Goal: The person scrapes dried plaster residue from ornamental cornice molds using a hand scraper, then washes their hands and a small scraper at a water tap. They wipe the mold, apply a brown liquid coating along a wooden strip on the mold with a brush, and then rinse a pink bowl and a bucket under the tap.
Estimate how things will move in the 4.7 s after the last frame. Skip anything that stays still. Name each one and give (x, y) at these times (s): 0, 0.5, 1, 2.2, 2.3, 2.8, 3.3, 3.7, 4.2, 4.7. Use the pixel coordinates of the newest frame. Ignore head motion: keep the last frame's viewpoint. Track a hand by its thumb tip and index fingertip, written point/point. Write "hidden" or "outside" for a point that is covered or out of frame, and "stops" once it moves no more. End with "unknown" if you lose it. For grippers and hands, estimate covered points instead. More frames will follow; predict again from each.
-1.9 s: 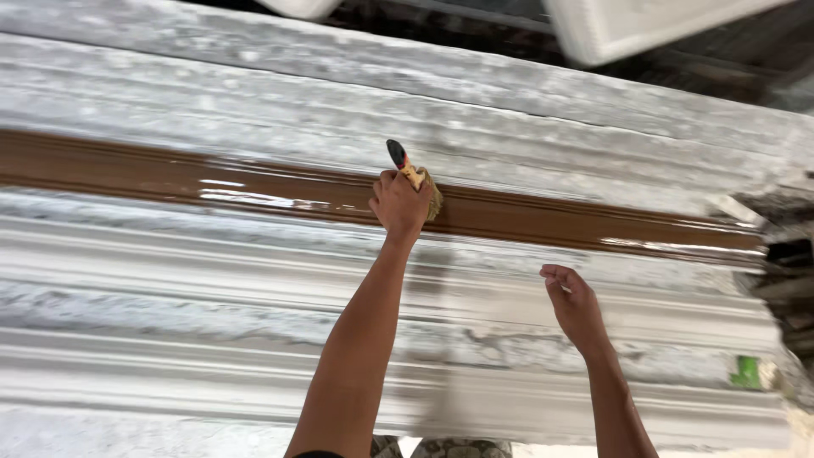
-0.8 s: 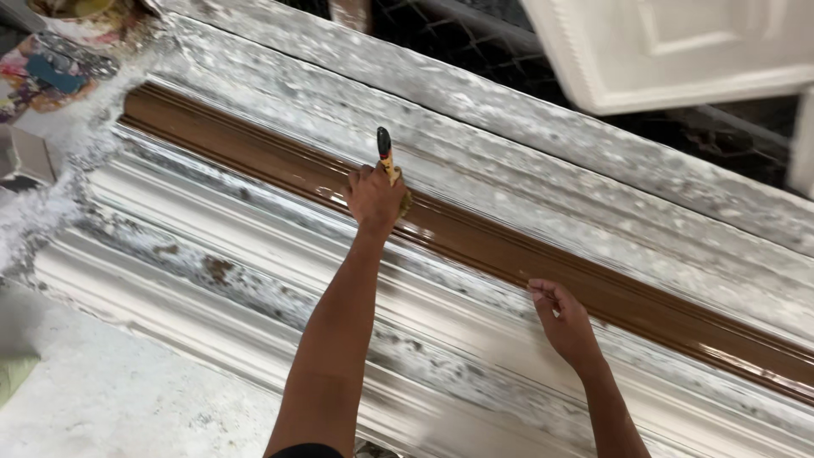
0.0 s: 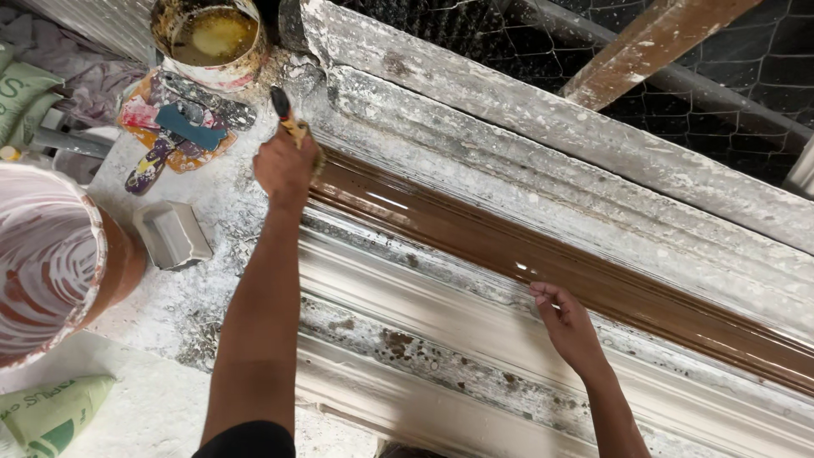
wooden-handled paintbrush: (295, 130) (285, 164) (556, 275) outside outside outside outside outside outside outside
left hand: (309, 137)/(287, 142) (299, 164)/(287, 157) (549, 270)/(541, 253) outside outside outside outside outside outside outside
right hand: (540, 299)/(533, 288) (558, 312)/(551, 301) (661, 379)/(650, 364) outside outside outside outside outside outside outside

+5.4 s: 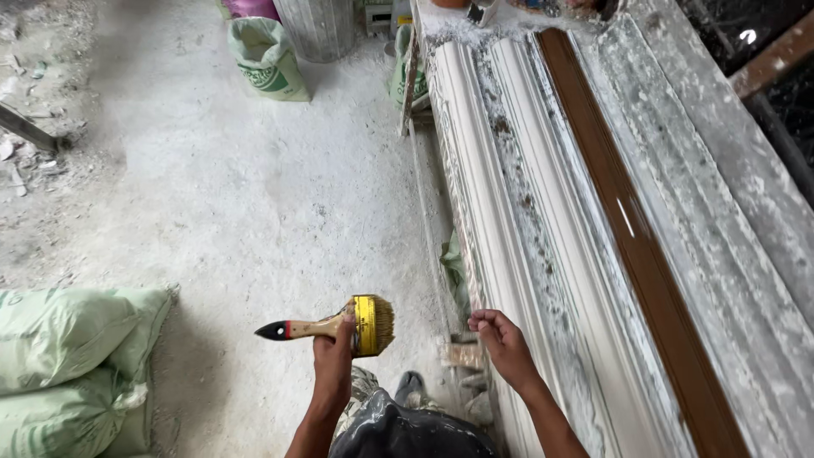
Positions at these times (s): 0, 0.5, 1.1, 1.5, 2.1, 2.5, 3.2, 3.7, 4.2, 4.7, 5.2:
wooden-handled paintbrush: (333, 327) (339, 195) (390, 23) outside (606, 10) (606, 9) outside outside hidden hidden hidden
plaster-coated orange bucket: (450, 3) (450, 3) (450, 3) (450, 3) (450, 3) (450, 3) (448, 1) (475, 17) (330, 281) outside outside
left hand: (347, 318)/(355, 320) (347, 201)/(355, 206) (394, 44)/(400, 42) outside (611, 22)/(604, 28) (610, 12)/(600, 16) outside outside (405, 269)/(409, 265) outside outside
right hand: (481, 323)/(473, 316) (469, 212)/(462, 210) (494, 117)/(491, 115) (543, 73)/(542, 73) (476, 134)/(485, 146) (475, 105)/(481, 118) (471, 58)/(460, 63) (472, 104)/(467, 105) (231, 342)/(248, 333) outside outside

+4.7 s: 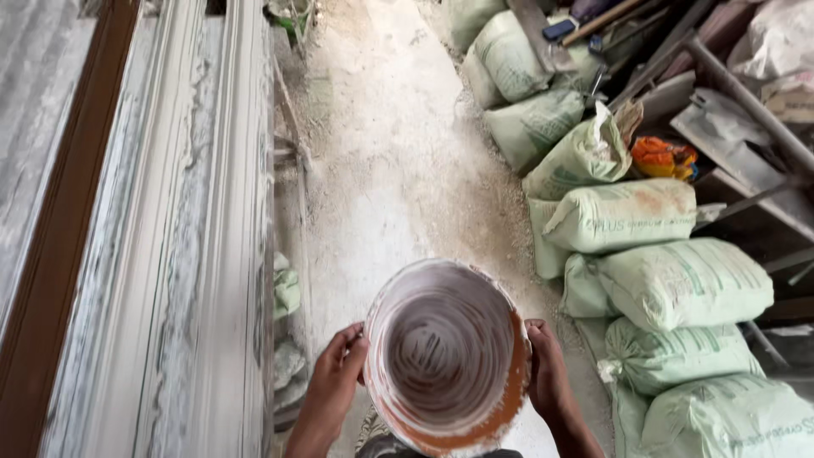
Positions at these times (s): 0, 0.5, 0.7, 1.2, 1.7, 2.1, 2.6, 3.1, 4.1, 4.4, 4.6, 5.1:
plaster-coated orange bucket: (445, 355) (425, 117) (412, 20) outside outside outside outside outside outside outside outside outside
left hand: (362, 344)/(367, 332) (353, 137)/(363, 138) (340, 63)/(350, 65) outside outside outside outside outside outside outside outside outside
right hand: (536, 335)/(522, 338) (502, 153)/(491, 154) (484, 64)/(475, 67) outside outside outside outside outside outside outside outside outside

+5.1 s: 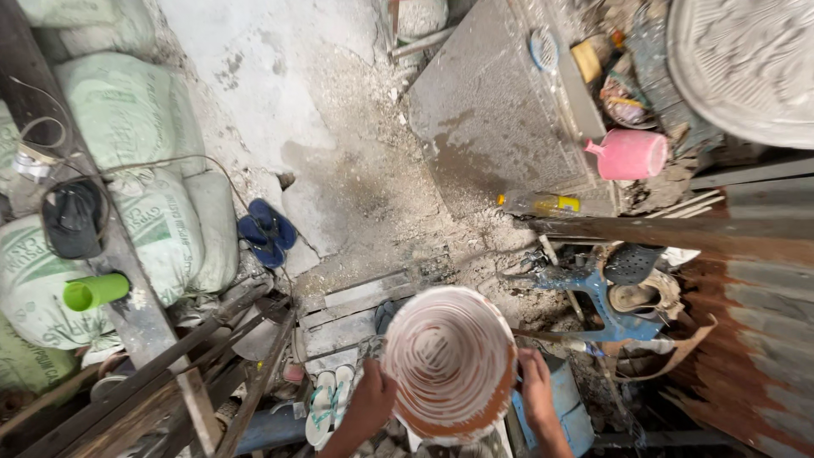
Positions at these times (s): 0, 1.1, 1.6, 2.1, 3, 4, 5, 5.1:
plaster-coated orange bucket: (449, 363) (421, 207) (434, 210) stops
pink plastic water dipper: (631, 154) (631, 154) (631, 154) (449, 177) (520, 257) stops
left hand: (390, 374)/(380, 370) (427, 224)/(418, 228) (607, 158)/(635, 147) (447, 218)/(444, 207) (498, 267)/(490, 268) stops
right hand: (526, 352)/(514, 354) (475, 261)/(475, 254) (529, 295)/(533, 283) (523, 278)/(537, 266) (538, 262)/(541, 258) stops

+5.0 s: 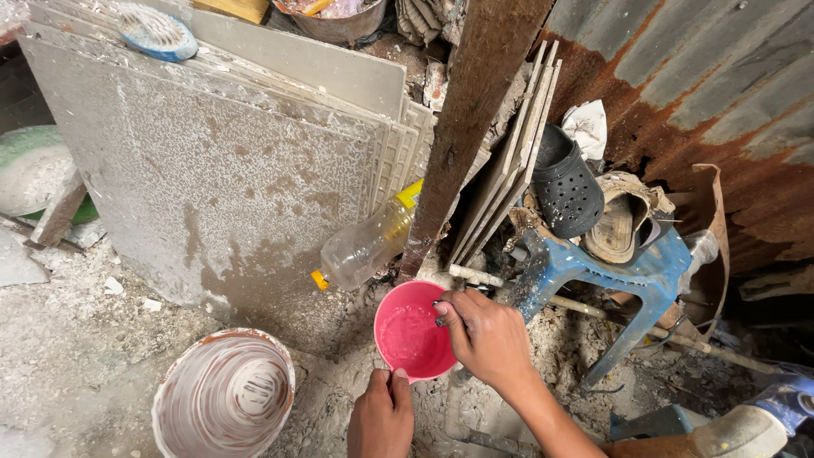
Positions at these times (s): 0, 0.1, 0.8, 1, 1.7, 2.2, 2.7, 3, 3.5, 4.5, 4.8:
right hand: (443, 305)/(448, 307) (446, 303)/(448, 305) (467, 313)/(443, 296) stops

